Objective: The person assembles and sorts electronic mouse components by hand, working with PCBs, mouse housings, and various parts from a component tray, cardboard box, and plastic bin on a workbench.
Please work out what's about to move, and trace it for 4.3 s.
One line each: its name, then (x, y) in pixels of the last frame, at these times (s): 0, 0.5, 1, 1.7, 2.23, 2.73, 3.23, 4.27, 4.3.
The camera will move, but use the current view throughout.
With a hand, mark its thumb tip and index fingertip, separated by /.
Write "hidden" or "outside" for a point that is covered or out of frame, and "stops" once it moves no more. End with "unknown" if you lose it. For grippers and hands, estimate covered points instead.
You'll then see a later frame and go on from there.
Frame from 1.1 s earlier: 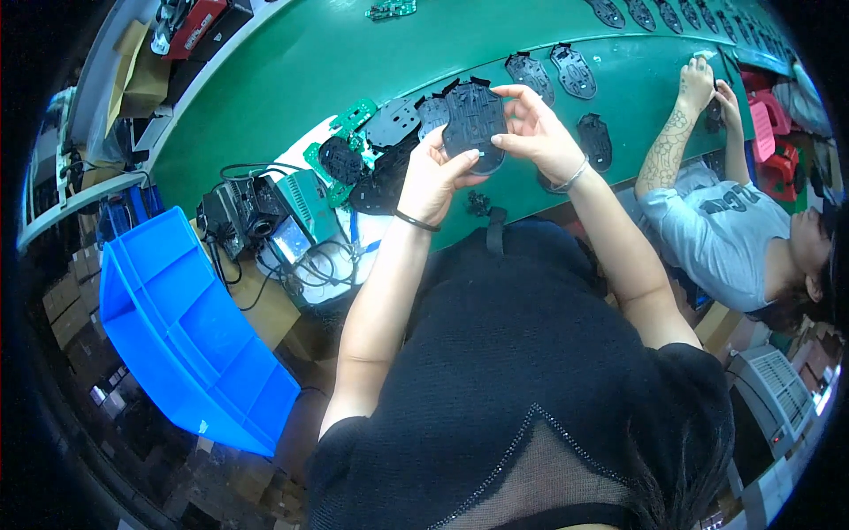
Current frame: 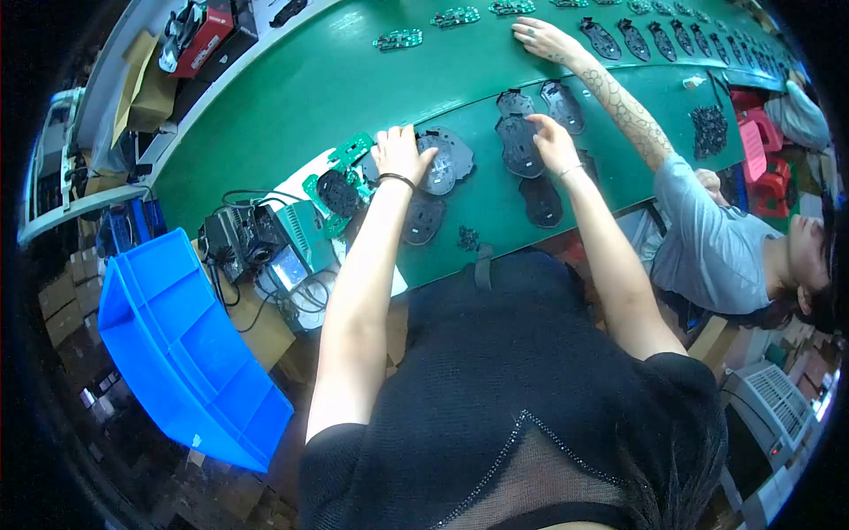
black mouse base shell: (520, 146) (601, 100) (547, 130) stops
black mouse base shell: (436, 167) (412, 180) (365, 202) (400, 205) (394, 197) (395, 204) stops
left hand: (430, 150)/(410, 132) (392, 175)/(379, 161) (364, 229)/(355, 209) (386, 219)/(387, 199) (384, 206)/(396, 193) (407, 228)/(410, 196) (411, 231)/(417, 204) (421, 238)/(421, 211) (421, 238)/(421, 211)
right hand: (537, 138)/(528, 119) (610, 95)/(604, 77) (498, 185)/(497, 180) (475, 201)/(477, 198) (413, 188)/(410, 183) (434, 214)/(429, 207) (434, 222)/(428, 216) (424, 222)/(423, 185) (424, 222)/(423, 185)

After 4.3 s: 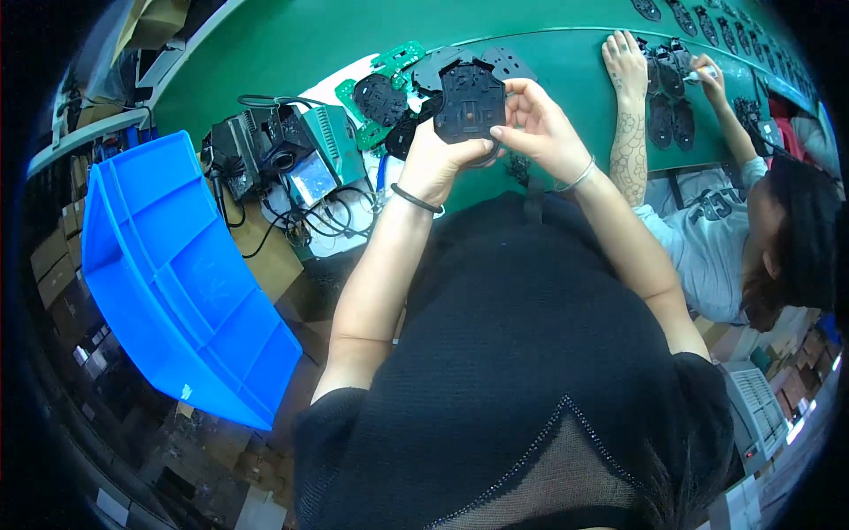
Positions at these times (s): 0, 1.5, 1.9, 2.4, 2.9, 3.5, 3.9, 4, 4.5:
black mouse base shell: (470, 103) (588, 114) (595, 117) (595, 117) (621, 98) (620, 107) (627, 114) stops
black mouse base shell: (505, 66) hidden (493, 193) (466, 167) (463, 151) (449, 140) (478, 120) (477, 119) (472, 124)
left hand: (490, 146)/(491, 119) (512, 64)/(520, 44) (474, 159)/(479, 155) (458, 165)/(470, 136) (446, 145)/(475, 125) (444, 142)/(457, 123) (479, 138)/(481, 111) (480, 140)/(482, 112) (476, 146)/(483, 118)
right hand: (495, 129)/(495, 91) (602, 99)/(600, 97) (528, 142)/(528, 139) (529, 131)/(531, 129) (600, 112)/(604, 103) (612, 130)/(630, 115) (528, 127)/(524, 122) (514, 132)/(510, 127) (504, 141)/(501, 138)

